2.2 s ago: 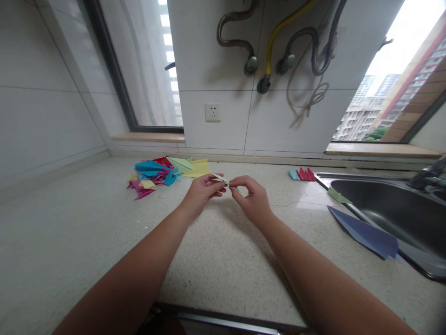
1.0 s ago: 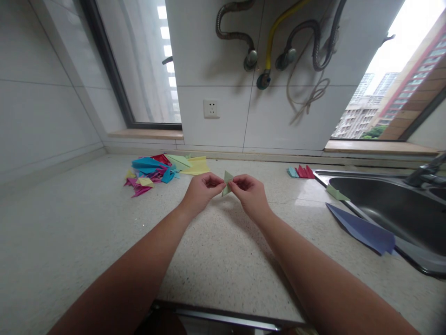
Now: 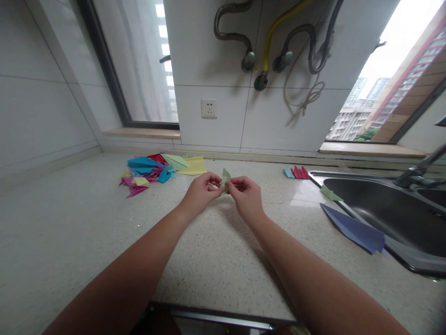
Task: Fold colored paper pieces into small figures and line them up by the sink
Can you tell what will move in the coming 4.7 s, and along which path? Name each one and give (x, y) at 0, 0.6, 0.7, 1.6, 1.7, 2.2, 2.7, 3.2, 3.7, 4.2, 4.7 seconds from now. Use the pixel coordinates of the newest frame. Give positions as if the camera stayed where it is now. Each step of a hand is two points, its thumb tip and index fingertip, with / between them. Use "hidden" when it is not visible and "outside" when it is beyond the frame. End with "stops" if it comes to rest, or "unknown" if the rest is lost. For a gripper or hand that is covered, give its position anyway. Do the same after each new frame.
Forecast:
light green folded paper figure: (226, 181) (227, 179) (227, 180) (225, 185) (225, 185) (225, 184) (225, 182) (224, 182) (225, 180) (218, 178) (217, 179)
left hand: (226, 189)/(221, 183) (227, 189)/(223, 183) (227, 189)/(223, 184) (221, 190)/(223, 184) (221, 190)/(223, 184) (224, 186)/(227, 183) (222, 184)/(226, 179) (218, 180)/(223, 176) (218, 180)/(220, 174) (213, 176)/(213, 171) (214, 177)/(213, 175)

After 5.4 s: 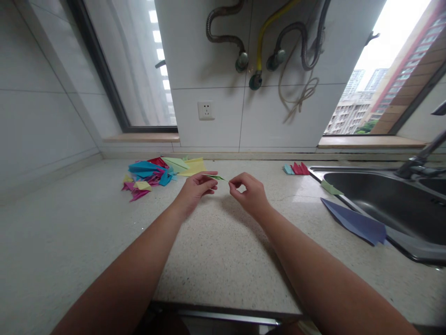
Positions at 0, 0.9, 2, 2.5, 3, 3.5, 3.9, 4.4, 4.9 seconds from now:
light green folded paper figure: (215, 177) (220, 184) stops
left hand: (217, 182)/(217, 173) (218, 185)/(216, 183) (221, 186)/(218, 182) (220, 186)/(219, 184) (217, 179)/(219, 177) (221, 187)/(221, 187) (219, 186)/(218, 187) (220, 185)/(219, 187) (217, 182)/(217, 182)
right hand: (232, 185)/(231, 187) (223, 189)/(222, 182) (224, 186)/(224, 185) (226, 186)/(225, 185) (225, 185)/(224, 184) (226, 186)/(226, 186) (224, 189)/(223, 188) (227, 185)/(226, 187) (229, 185)/(229, 183)

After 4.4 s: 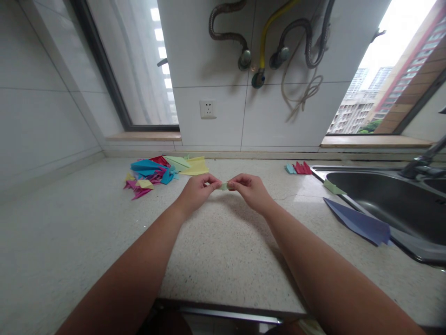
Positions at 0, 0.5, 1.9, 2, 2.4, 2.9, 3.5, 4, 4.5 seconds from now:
light green folded paper figure: (224, 186) (223, 184) (241, 166) (255, 161) (333, 171) (333, 189) stops
left hand: (222, 184)/(221, 186) (219, 181)/(219, 180) (209, 182)/(211, 184) (210, 184)/(213, 187) (215, 191)/(215, 197) stops
right hand: (229, 184)/(228, 186) (231, 184)/(231, 182) (255, 175)/(253, 178) (267, 170)/(265, 174) (343, 178)/(344, 182) (336, 194)/(346, 194) (337, 194)/(351, 196) stops

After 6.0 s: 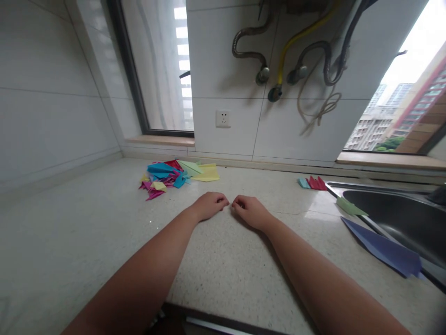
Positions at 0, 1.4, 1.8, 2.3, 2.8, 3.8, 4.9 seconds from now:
blue paper crane: (180, 181) (201, 179) (231, 188) (238, 193) (238, 193) (236, 188) (238, 189)
left hand: (228, 202)/(228, 208) (203, 184)/(200, 179) (232, 193)/(228, 184) (239, 196)/(236, 194) (238, 193)/(236, 194) (235, 189)/(232, 187) (238, 192)/(239, 188)
right hand: (235, 205)/(233, 209) (234, 207)/(234, 211) (236, 195)/(235, 194) (238, 191)/(238, 194) (238, 191)/(238, 195) (239, 192)/(237, 188) (239, 192)/(242, 185)

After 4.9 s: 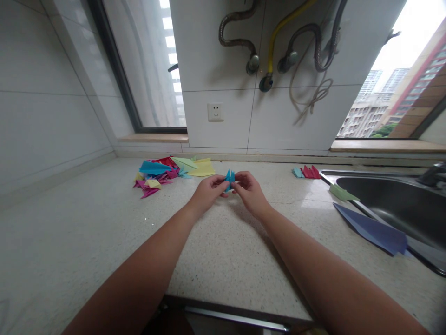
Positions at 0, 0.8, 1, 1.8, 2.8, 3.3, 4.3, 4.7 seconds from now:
blue paper crane: (230, 181) (229, 182) (230, 182) (228, 180) (234, 172) (223, 178) (225, 186) (226, 184)
left hand: (230, 184)/(232, 180) (232, 190)/(228, 181) (231, 187)/(228, 180) (228, 183)/(223, 179) (235, 201)/(236, 196) (227, 181)/(228, 179) (225, 177)/(225, 188) (225, 178)/(224, 184)
right hand: (232, 184)/(235, 177) (234, 183)/(236, 180) (236, 180)/(238, 179) (232, 185)/(234, 176) (239, 182)/(243, 171) (228, 189)/(233, 177) (230, 183)/(233, 189) (230, 185)/(232, 187)

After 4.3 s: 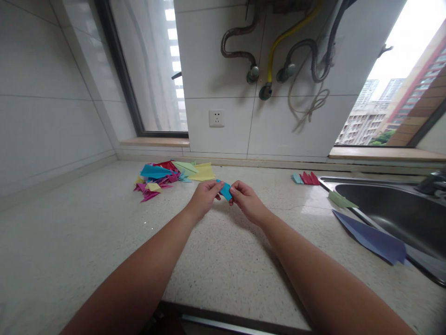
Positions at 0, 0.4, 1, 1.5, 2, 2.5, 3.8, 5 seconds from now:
left hand: (225, 183)/(225, 193) (225, 183)/(224, 189) (230, 191)/(231, 192) (231, 196)/(229, 196) (229, 194)/(225, 198) (228, 188)/(226, 194) (227, 187)/(224, 193) (229, 193)/(230, 193)
right hand: (230, 188)/(232, 194) (229, 190)/(232, 192) (230, 190)/(233, 194) (229, 191)/(232, 192) (229, 193)/(229, 191) (228, 193)/(230, 196) (225, 194)/(227, 204) (231, 188)/(230, 195)

